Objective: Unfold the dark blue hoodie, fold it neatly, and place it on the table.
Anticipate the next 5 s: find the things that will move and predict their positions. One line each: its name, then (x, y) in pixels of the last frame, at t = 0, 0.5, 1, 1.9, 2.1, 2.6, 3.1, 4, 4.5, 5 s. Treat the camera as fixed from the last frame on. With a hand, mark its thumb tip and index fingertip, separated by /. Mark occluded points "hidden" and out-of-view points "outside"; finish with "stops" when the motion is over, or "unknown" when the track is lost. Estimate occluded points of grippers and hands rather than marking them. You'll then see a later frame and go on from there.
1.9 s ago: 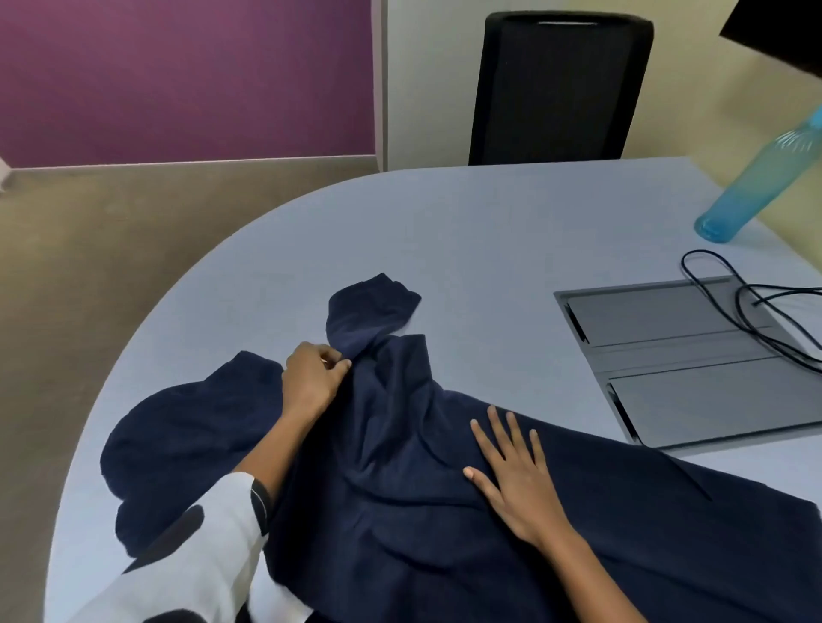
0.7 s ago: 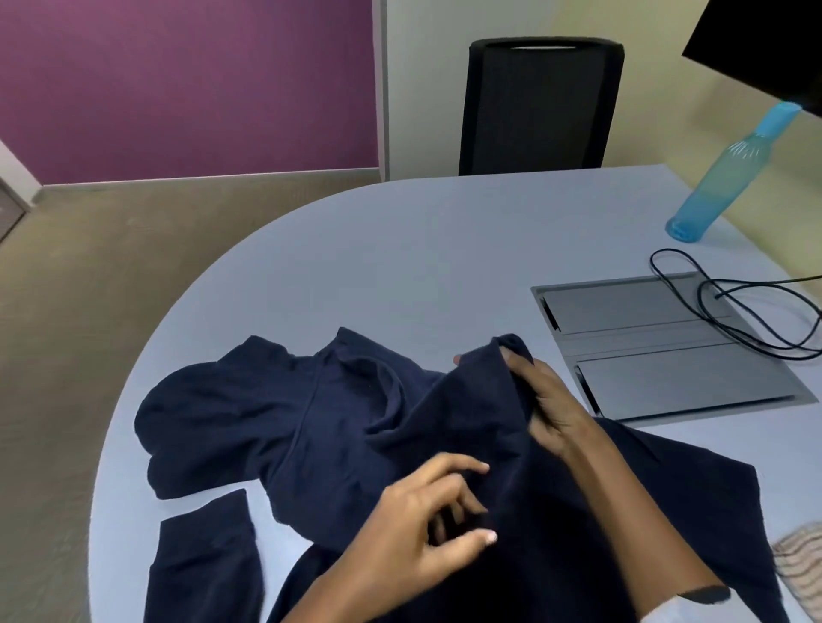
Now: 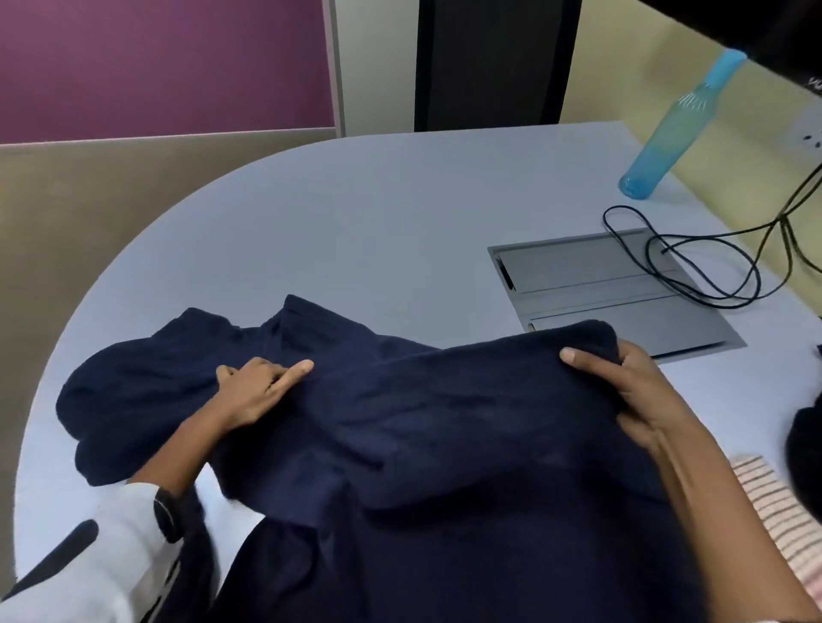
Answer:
dark blue hoodie: (417, 482) (406, 456) (412, 450) (421, 470) (429, 466) (407, 453) (432, 445) (408, 454) (418, 475) (417, 544)
left hand: (309, 356)/(281, 398) (314, 325)/(319, 333) (322, 323)/(310, 338) (400, 459)/(421, 421) (405, 458)/(420, 427) (395, 365)/(365, 330) (331, 340)/(321, 314) (400, 392)/(375, 348) (393, 411)/(356, 361) (349, 589)/(295, 524)
right hand: (571, 359)/(561, 337) (635, 418)/(628, 418) (659, 417)/(662, 428) (685, 431)/(685, 451) (674, 427)/(673, 435) (615, 406)/(630, 389) (343, 463)/(363, 451) (442, 403)/(473, 368) (575, 432)/(613, 402) outside/(642, 570)

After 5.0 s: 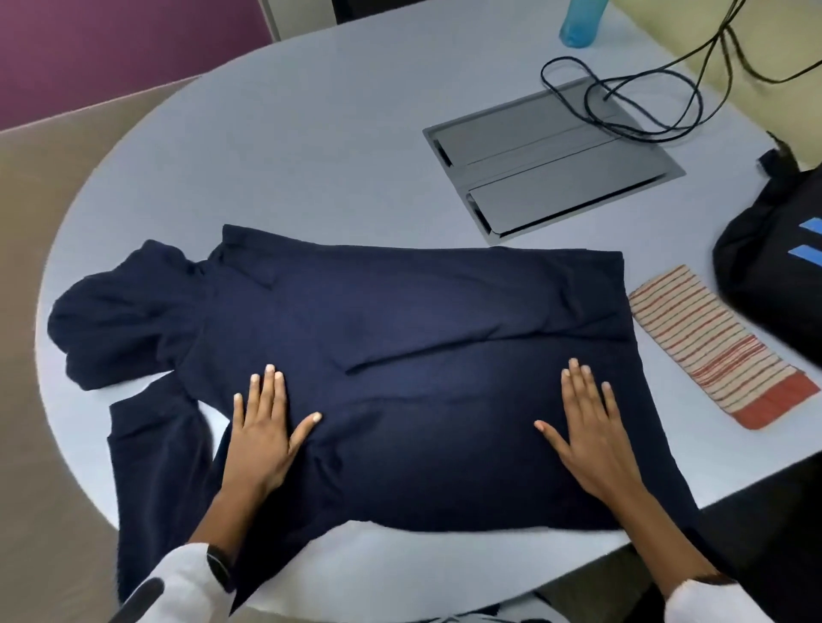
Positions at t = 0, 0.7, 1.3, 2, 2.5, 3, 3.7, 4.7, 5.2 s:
dark blue hoodie: (372, 379) (363, 392) (361, 390) (347, 330) (369, 319) (384, 319) (391, 325) (359, 329) (280, 337)
left hand: (317, 415)/(274, 384) (304, 528)/(265, 527) (319, 590)/(302, 554) (293, 339)/(237, 344) (333, 301)/(304, 299) (377, 311)/(373, 290) (399, 351)/(375, 306) (202, 468)/(172, 429) (177, 376)/(162, 366)
right hand: (541, 413)/(572, 373) (556, 472)/(584, 428) (597, 515)/(595, 461) (660, 348)/(668, 344) (622, 303)/(627, 336) (538, 316)/(554, 298) (524, 334)/(557, 299) (415, 376)/(444, 335) (241, 399)/(261, 363)

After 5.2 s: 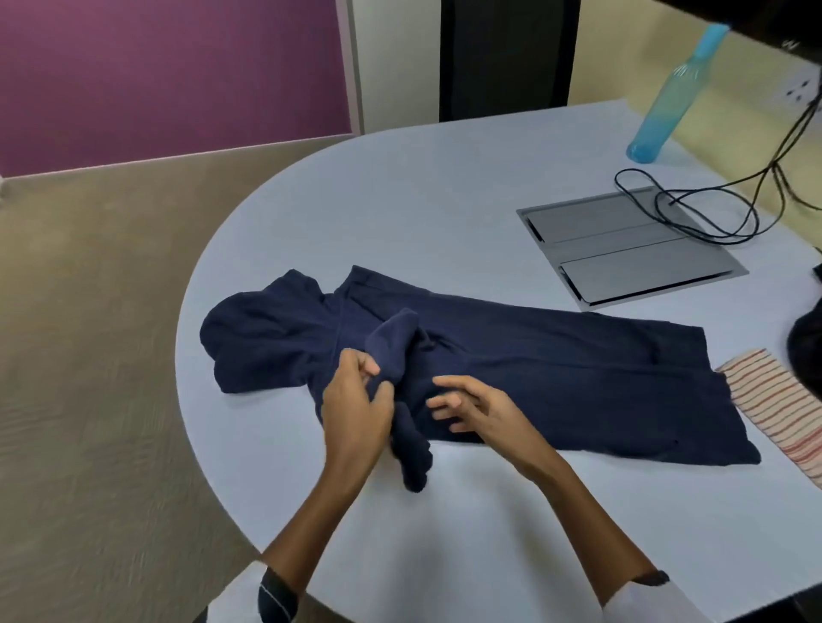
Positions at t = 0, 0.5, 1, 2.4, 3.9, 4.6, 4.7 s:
dark blue hoodie: (475, 360) (463, 368) (467, 371) (466, 369) (461, 364) (492, 365) (493, 366)
left hand: (378, 383)/(374, 372) (418, 412)/(389, 395) (350, 412)/(342, 417) (344, 414)/(332, 421) (439, 397)/(418, 356) (464, 383)/(424, 346) (473, 365)/(446, 337)
right hand: (439, 409)/(433, 383) (612, 305)/(608, 303) (724, 294)/(730, 301) (474, 325)/(491, 340) (494, 355)/(516, 333) (644, 396)/(665, 374) (684, 406)/(698, 386)

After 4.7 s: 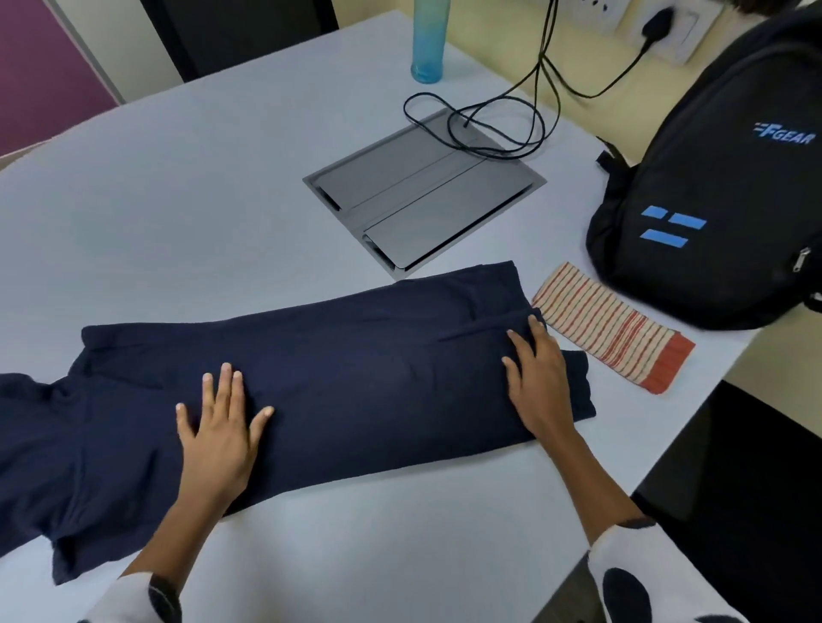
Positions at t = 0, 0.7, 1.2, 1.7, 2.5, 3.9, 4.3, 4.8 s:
dark blue hoodie: (295, 398) (313, 386) (296, 395) (253, 403) (261, 404) (271, 406) (257, 411) (217, 426)
left hand: (268, 410)/(238, 380) (283, 337)/(278, 349) (282, 360)/(256, 358) (205, 470)/(186, 476) (119, 482)/(106, 480) (244, 442)/(193, 403) (146, 495)/(115, 478) (26, 500)/(26, 515)
right hand: (506, 357)/(516, 329) (550, 351)/(552, 348) (525, 336)/(543, 325) (459, 332)/(466, 300) (247, 320)/(264, 330) (445, 362)/(474, 318) (391, 375)/(425, 329) (207, 454)/(227, 396)

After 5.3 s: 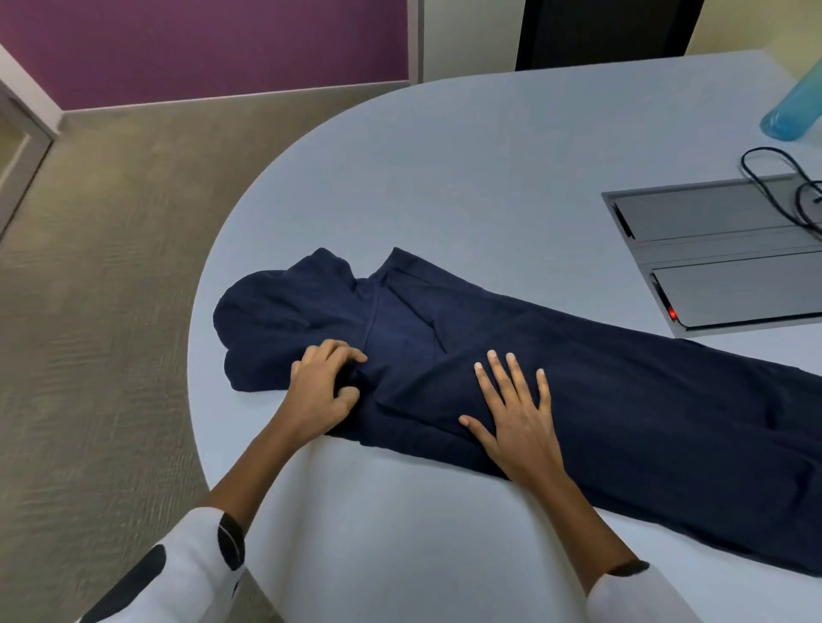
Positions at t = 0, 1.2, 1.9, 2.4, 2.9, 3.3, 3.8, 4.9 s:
dark blue hoodie: (469, 383) (478, 366) (573, 428) (572, 440) (589, 460) (606, 482) (634, 502) (648, 497)
left hand: (354, 386)/(364, 359) (262, 318)/(209, 337) (528, 404)/(543, 350) (431, 324)/(427, 340) (525, 306)/(498, 269) (547, 397)/(538, 273) (491, 152)/(484, 164) (746, 123)/(743, 133)
right hand: (466, 412)/(483, 367) (466, 418)/(476, 372) (513, 285)/(496, 304) (549, 317)/(521, 318) (581, 342)/(590, 305) (573, 341)/(576, 342) (614, 379)/(618, 365) (692, 237)/(718, 249)

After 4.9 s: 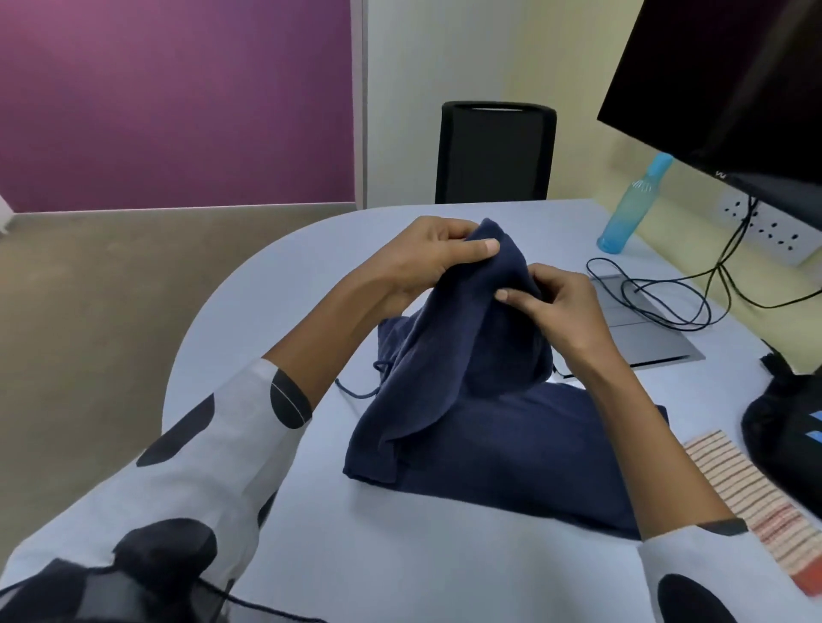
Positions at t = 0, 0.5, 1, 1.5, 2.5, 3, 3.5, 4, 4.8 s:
dark blue hoodie: (495, 424) (526, 410) (553, 428) (544, 434) (555, 424) (565, 425) (562, 428) (556, 428) (551, 434)
left hand: (491, 247)/(499, 250) (421, 288)/(427, 283) (440, 397)/(439, 385) (495, 493)/(486, 458) (506, 427)/(502, 425) (507, 421)/(507, 416) (517, 412)/(512, 403) (514, 432)/(520, 420) (493, 517)/(517, 497)
right hand: (497, 293)/(510, 298) (630, 278)/(615, 274) (705, 350)/(697, 346) (602, 448)/(597, 422) (580, 372)/(577, 367) (548, 406)/(543, 399) (543, 415)/(533, 375) (541, 441)/(531, 406) (569, 478)/(544, 458)

